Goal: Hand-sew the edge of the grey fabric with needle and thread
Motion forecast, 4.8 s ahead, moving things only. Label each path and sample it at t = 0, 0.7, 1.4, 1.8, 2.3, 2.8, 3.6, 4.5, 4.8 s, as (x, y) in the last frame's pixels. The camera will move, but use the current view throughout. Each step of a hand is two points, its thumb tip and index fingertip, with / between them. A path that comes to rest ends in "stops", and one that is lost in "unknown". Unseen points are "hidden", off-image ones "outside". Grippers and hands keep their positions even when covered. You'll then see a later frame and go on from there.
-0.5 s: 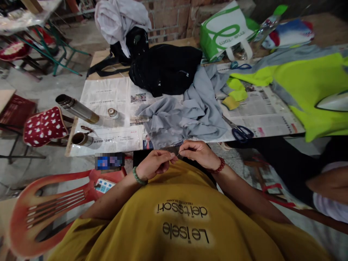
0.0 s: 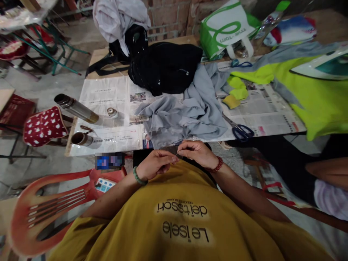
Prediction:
sewing needle with thread: (177, 154) (172, 150) (175, 152) (175, 154) (175, 154) (174, 155) (168, 151) (173, 154) (174, 156)
left hand: (178, 157)/(178, 162) (171, 149)/(173, 146) (172, 154)/(174, 155) (172, 154)/(170, 155) (173, 156)/(171, 157) (172, 154)/(167, 154) (167, 153)/(165, 149) (162, 157)/(169, 154) (167, 158)/(172, 159)
right hand: (178, 152)/(178, 153) (172, 154)/(173, 155) (177, 152)/(177, 153) (177, 154)/(177, 154) (176, 156)/(176, 156) (175, 156)/(176, 157) (182, 161)/(177, 143) (176, 156)/(176, 157) (176, 156)/(174, 159)

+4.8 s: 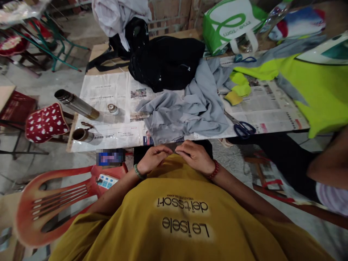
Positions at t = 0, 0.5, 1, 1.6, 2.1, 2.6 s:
left hand: (168, 154)/(172, 155) (176, 154)/(174, 157) (170, 144)/(170, 145) (170, 149)/(171, 150) (173, 151)/(169, 152) (173, 151)/(168, 150)

